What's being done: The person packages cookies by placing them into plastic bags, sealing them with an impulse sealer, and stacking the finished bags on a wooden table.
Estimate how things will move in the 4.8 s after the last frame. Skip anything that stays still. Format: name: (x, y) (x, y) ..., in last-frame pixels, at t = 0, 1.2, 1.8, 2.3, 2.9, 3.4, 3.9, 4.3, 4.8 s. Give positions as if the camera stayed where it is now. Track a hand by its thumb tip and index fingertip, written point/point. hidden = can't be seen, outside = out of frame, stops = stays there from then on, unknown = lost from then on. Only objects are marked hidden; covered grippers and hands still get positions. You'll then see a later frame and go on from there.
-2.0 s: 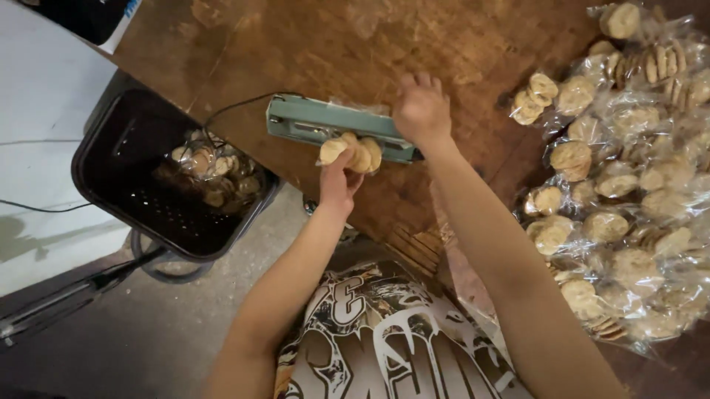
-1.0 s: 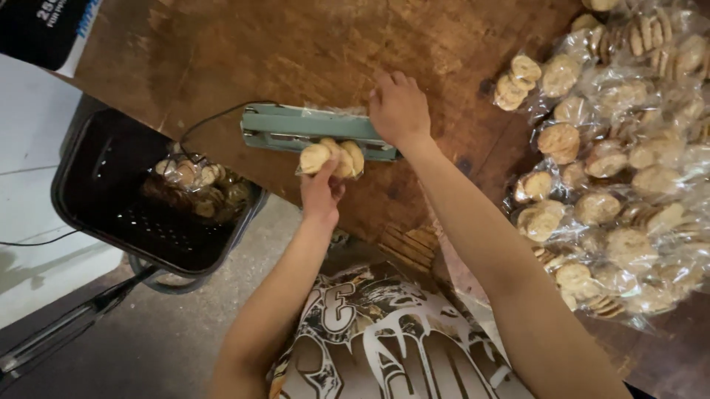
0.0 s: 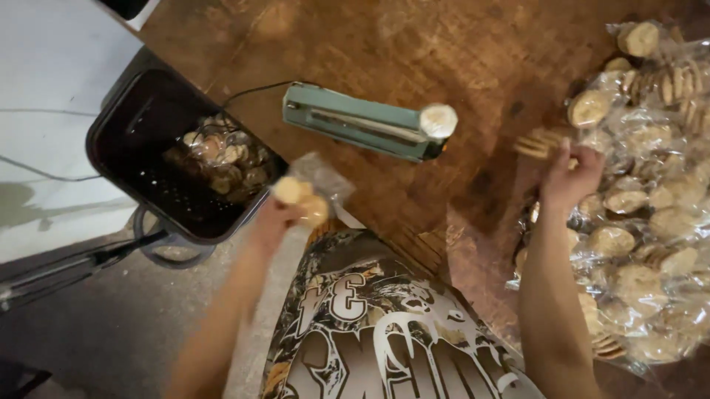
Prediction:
clear bag of cookies: (544, 146) (414, 211) (420, 195) (361, 152) (364, 152) (366, 153) (364, 150) (389, 189) (208, 187)
left hand: (300, 209)/(295, 187) (411, 208)/(413, 185) (413, 192)/(412, 186) (351, 150)/(347, 145) (354, 151)/(352, 149) (355, 154)/(352, 148) (368, 151)/(352, 146) (392, 198)/(389, 179) (209, 197)/(210, 193)
right hand: (563, 146)/(567, 155) (455, 214)/(456, 212) (502, 161)/(507, 123) (422, 122)/(413, 97) (416, 99)/(415, 88) (414, 100)/(420, 84) (410, 102)/(421, 91) (515, 172)/(495, 157) (547, 233)/(586, 233)

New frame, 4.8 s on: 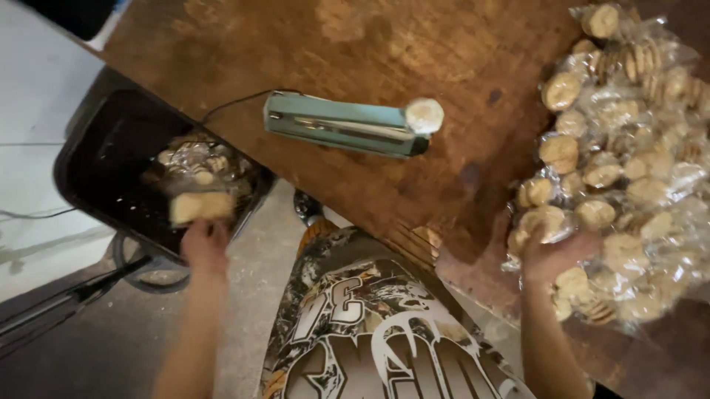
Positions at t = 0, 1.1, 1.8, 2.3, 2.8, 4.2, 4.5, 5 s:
clear bag of cookies: (543, 225) (536, 221) (419, 206) (428, 212) (418, 202) (350, 157) stops
left hand: (204, 216)/(205, 211) (345, 210)/(345, 194) (418, 222)/(426, 199) (411, 207)/(413, 199) (418, 208)/(422, 186) (348, 152)/(345, 151) (348, 151)/(347, 153) (356, 154)/(342, 155)
right hand: (544, 218)/(581, 214) (556, 230)/(561, 224) (467, 200)/(479, 183) (461, 209)/(466, 204) (448, 218)/(448, 192) (403, 103)/(405, 92) (404, 97)/(408, 76) (402, 99)/(405, 84)

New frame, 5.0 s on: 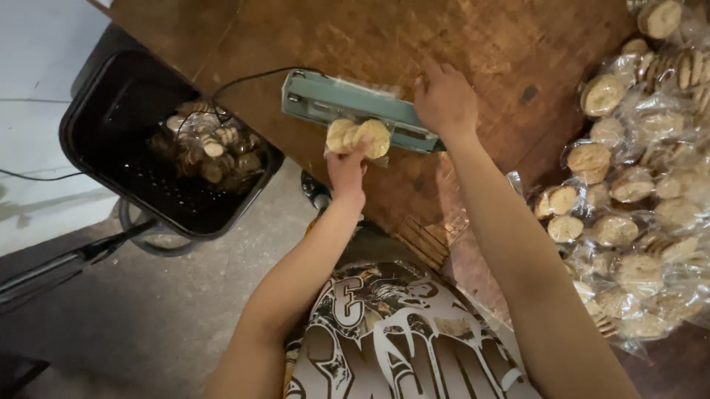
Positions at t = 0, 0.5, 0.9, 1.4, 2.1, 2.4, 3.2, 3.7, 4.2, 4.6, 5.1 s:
clear bag of cookies: (357, 137) (380, 162) (292, 180) hidden hidden hidden hidden hidden hidden hidden hidden
clear bag of cookies: (516, 191) (516, 191) (499, 214) (495, 209) (452, 228) (416, 225) (414, 209) (420, 208) (371, 137) stops
left hand: (365, 138)/(351, 137) (387, 170)/(370, 151) (298, 189)/(281, 167) (256, 171)/(260, 168) (403, 192)/(412, 207) (407, 196)/(426, 191) (404, 198)/(410, 186) (419, 203)/(417, 180) (363, 136)/(347, 130) (356, 132)/(343, 129) (360, 135)/(346, 136)
right hand: (420, 81)/(425, 65) (521, 153)/(549, 134) (502, 225)/(517, 218) (478, 219)/(482, 205) (487, 219)/(487, 228) (451, 236)/(450, 219) (451, 219)/(441, 217) (455, 206)/(444, 181) (498, 86)/(499, 73) (431, 84)/(433, 71) (434, 83)/(435, 69)

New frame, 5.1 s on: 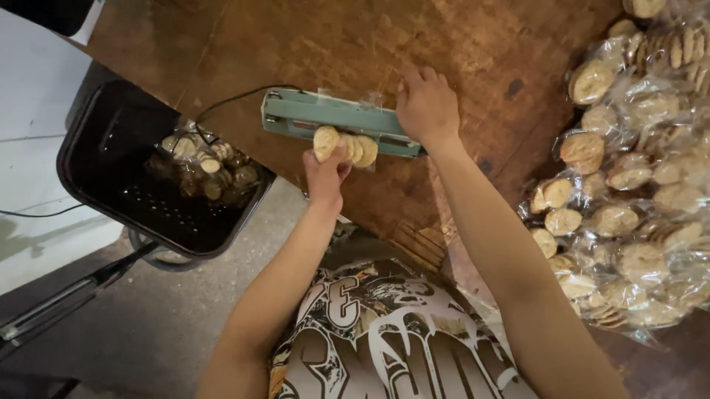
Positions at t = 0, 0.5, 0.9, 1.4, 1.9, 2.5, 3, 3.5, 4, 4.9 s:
clear bag of cookies: (345, 146) (344, 147) (345, 144) (198, 194) hidden hidden hidden hidden hidden hidden
clear bag of cookies: hidden hidden hidden (630, 176) (671, 177) (435, 209) (426, 215) (421, 209) (404, 209) (353, 153)
left hand: (340, 143)/(327, 146) (344, 151)/(321, 149) (345, 146)/(325, 138) (199, 199)/(201, 201) (281, 191)/(281, 177) (426, 216)/(426, 174) (417, 214)/(425, 189) (424, 219)/(414, 179) (411, 206)/(401, 179) (354, 154)/(334, 144)
right hand: (405, 87)/(406, 73) (401, 89)/(403, 79) (461, 106)/(471, 84) (616, 194)/(629, 175) (667, 175)/(673, 171) (463, 215)/(461, 202) (455, 231)/(449, 223) (456, 204)/(451, 181) (442, 191)/(431, 179) (490, 101)/(490, 75)

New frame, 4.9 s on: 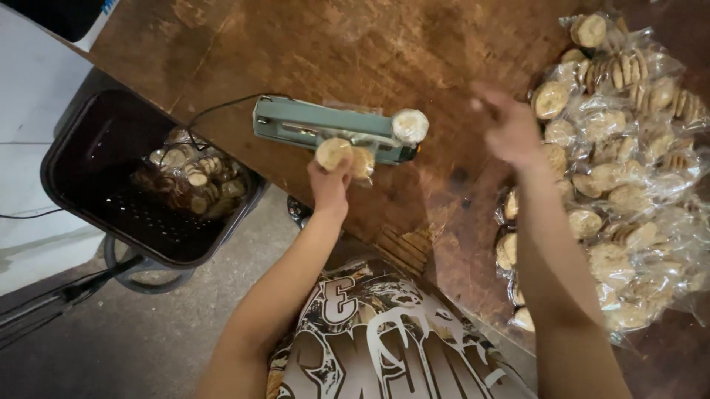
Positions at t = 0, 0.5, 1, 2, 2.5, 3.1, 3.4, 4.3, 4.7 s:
teal impulse sealer: (335, 129) (331, 132) (330, 124) (315, 127) (341, 137) stops
clear bag of cookies: (346, 157) (339, 155) (340, 153) (323, 151) (346, 196) hidden hidden hidden hidden
clear bag of cookies: (597, 181) (597, 181) (597, 181) (597, 181) (608, 193) (565, 164) (465, 209) (435, 224) (434, 218)
left hand: (348, 158)/(328, 150) (338, 155)/(330, 149) (338, 152)/(323, 151) (336, 146)/(313, 142) (350, 209)/(328, 180) (233, 187)/(225, 175) (415, 191)/(431, 183) (411, 210)/(428, 199) (420, 219)/(426, 197)
right hand: (474, 106)/(473, 83) (387, 103)/(383, 89) (388, 98)/(388, 80) (370, 92)/(379, 74) (621, 186)/(633, 170) (619, 173)/(627, 171) (511, 204)/(515, 211) (461, 217)/(482, 231) (460, 237)/(465, 233)

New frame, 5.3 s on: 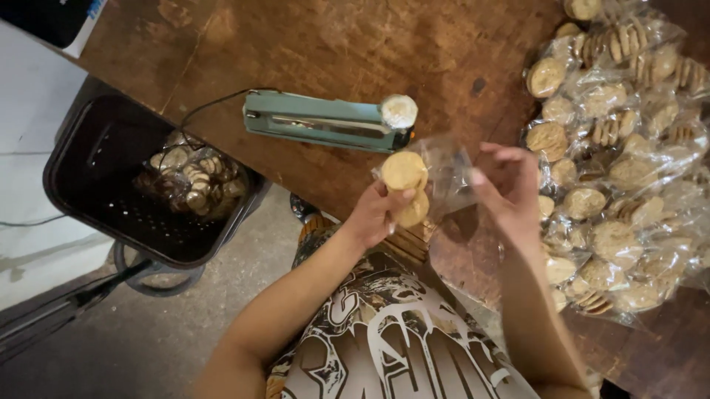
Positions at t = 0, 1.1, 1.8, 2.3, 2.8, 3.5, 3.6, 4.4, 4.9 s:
teal impulse sealer: (326, 121) (326, 121) (326, 121) (318, 119) (314, 113) (316, 110) (318, 111) (325, 112) (325, 112)
clear bag of cookies: (408, 186) (402, 197) (370, 156) (325, 142) (322, 137) (323, 132) (324, 130) (341, 167) (221, 191)
left hand: (409, 193)/(415, 172) (391, 173)/(387, 169) (372, 159)/(356, 151) (320, 139)/(307, 142) (317, 139)/(314, 142) (322, 137)/(313, 140) (327, 137)/(310, 138) (349, 186)/(337, 160) (229, 199)/(219, 187)
right hand: (476, 170)/(482, 175) (426, 184)/(422, 184) (458, 107)/(458, 102) (377, 89)/(375, 69) (370, 81)/(374, 69) stops

